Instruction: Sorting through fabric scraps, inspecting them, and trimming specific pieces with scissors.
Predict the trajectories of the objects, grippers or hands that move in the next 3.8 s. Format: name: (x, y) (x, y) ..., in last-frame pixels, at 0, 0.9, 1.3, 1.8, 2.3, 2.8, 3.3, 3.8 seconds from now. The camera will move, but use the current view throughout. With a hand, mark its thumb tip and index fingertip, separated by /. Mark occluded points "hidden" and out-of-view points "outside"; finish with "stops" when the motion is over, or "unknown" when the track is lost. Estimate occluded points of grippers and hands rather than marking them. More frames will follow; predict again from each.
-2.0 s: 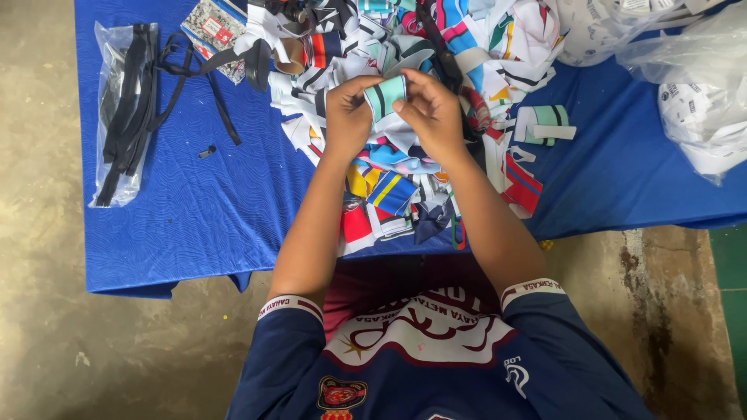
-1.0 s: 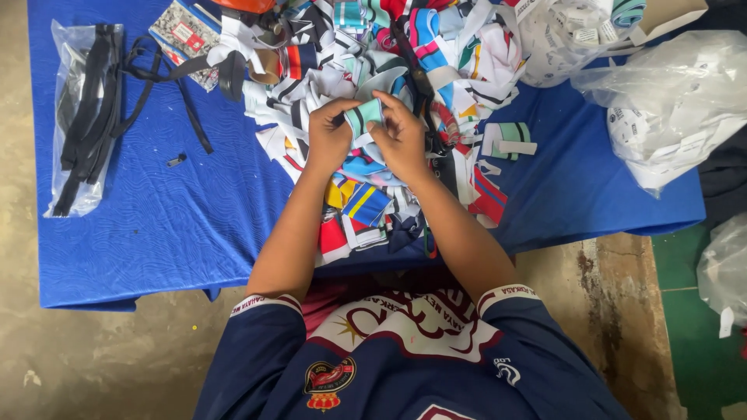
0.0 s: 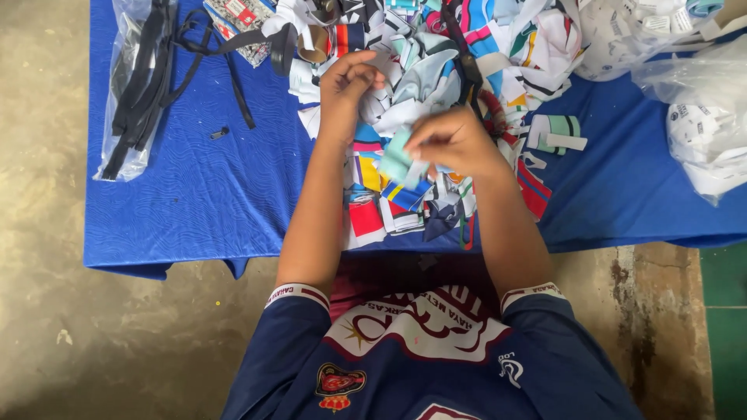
mint green fabric band with black stripe: (403, 161) (383, 187) stops
long red and white fabric strip: hidden hidden (412, 63) (407, 61) (422, 95) (408, 105) (405, 105) (390, 89)
pale blue fabric scrap: (420, 86) (421, 109) (413, 111) (427, 125) (432, 128) stops
left hand: (370, 75)/(375, 54) (417, 97)/(417, 76) (387, 84)/(387, 65) (394, 113)/(391, 113) (418, 100)/(425, 87) (426, 98)/(425, 91) (419, 104)/(420, 92) (399, 78)/(410, 77)
right hand: (409, 151)/(406, 150) (421, 68)/(413, 62) (418, 92)/(408, 87) (430, 76)/(414, 74) (424, 89)/(423, 74) (421, 98)/(407, 88) (431, 94)/(419, 84) (411, 80)/(399, 68)

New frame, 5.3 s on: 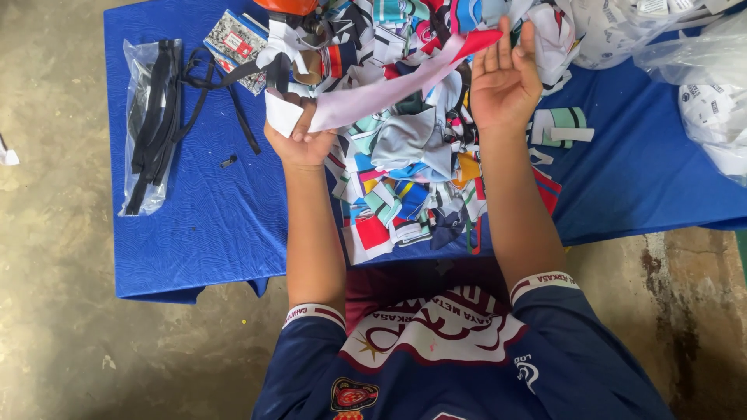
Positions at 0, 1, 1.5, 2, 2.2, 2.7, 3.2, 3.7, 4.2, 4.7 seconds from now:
long red and white fabric strip: (385, 93) (391, 88) (418, 100) (394, 107) (396, 107) (426, 90) (425, 89) (419, 96) (411, 122) (435, 114)
left hand: (280, 98)/(281, 108) (250, 97)/(260, 99) (383, 99)/(376, 134) (390, 108)/(388, 96) (393, 112)/(393, 102) (389, 111)/(401, 93) (307, 92)/(317, 67) (254, 104)/(251, 105) (257, 93)/(298, 97) (344, 88)/(395, 67)
right hand: (517, 52)/(527, 26) (516, 54)/(515, 30) (455, 90)/(465, 42) (422, 104)/(410, 74) (419, 94)/(406, 72) (480, 55)/(489, 34) (513, 53)/(536, 25) (549, 68)/(575, 55) (534, 71)/(535, 45) (464, 105)/(435, 92)

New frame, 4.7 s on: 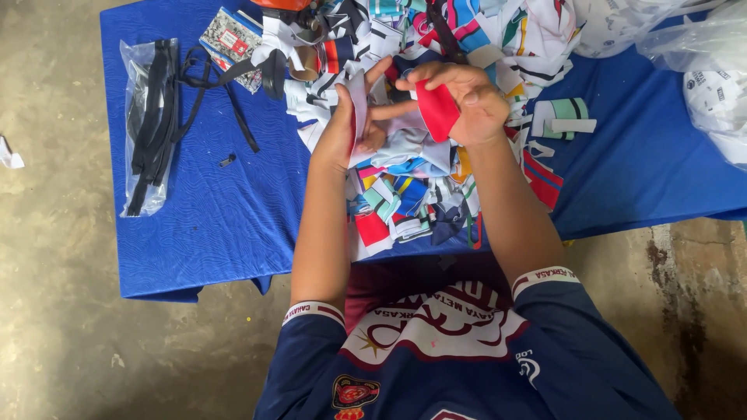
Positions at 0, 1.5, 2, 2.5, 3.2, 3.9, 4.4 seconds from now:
long red and white fabric strip: (432, 110) (407, 113) (389, 107) (376, 106) (378, 106) (402, 108) (397, 104)
left hand: (339, 85)/(390, 62) (357, 84)/(385, 59) (310, 80)/(337, 50) (357, 106)/(384, 66) (359, 94)/(369, 59) (356, 82)/(361, 65) (368, 82)/(387, 97)
right hand: (461, 100)/(430, 87) (436, 127)/(404, 116) (418, 109)/(398, 87) (392, 93)/(402, 75) (398, 97)/(393, 90) (419, 98)/(412, 106) (402, 103)/(393, 90)

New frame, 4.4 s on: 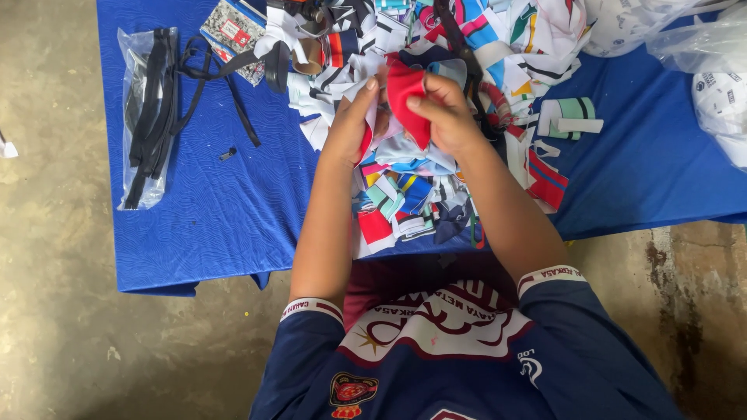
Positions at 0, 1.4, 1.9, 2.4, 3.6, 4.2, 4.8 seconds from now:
long red and white fabric strip: (404, 103) (385, 110) (364, 113) (363, 127) (388, 128) (394, 124) (396, 121)
left hand: (375, 79)/(394, 94) (357, 80)/(391, 54) (334, 78)/(353, 53) (330, 80)/(352, 55) (362, 85)/(390, 74) (363, 84)/(403, 91) (404, 103)/(408, 96)
right hand: (409, 102)/(399, 88) (392, 120)/(377, 112) (377, 139)/(369, 141) (375, 170)/(396, 166) (391, 103)/(390, 106) (414, 84)/(419, 80) (405, 89)/(408, 86)

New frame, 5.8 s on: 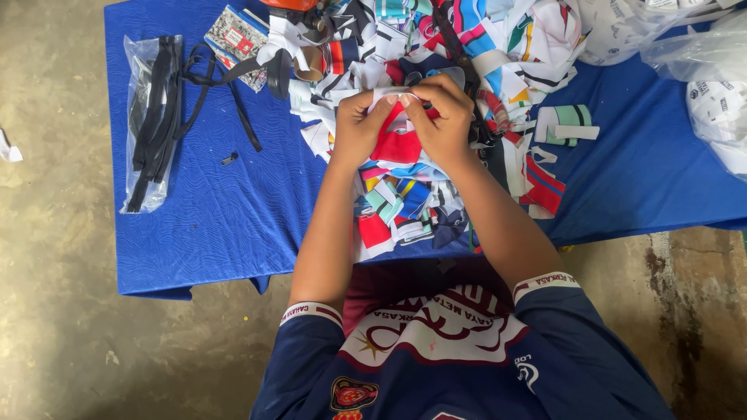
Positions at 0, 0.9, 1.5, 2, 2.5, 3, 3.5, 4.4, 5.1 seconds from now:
left hand: (394, 95)/(405, 98) (393, 94)/(404, 83) (397, 96)/(407, 90) (404, 103)/(414, 99) (401, 103)/(401, 122) (405, 106)/(410, 115) (406, 107)/(402, 124) (410, 114)/(407, 115) (405, 111)/(407, 113)
right hand: (404, 93)/(407, 91) (398, 98)/(394, 93) (401, 95)/(400, 81) (406, 96)/(405, 84) (412, 88)/(410, 83) stops

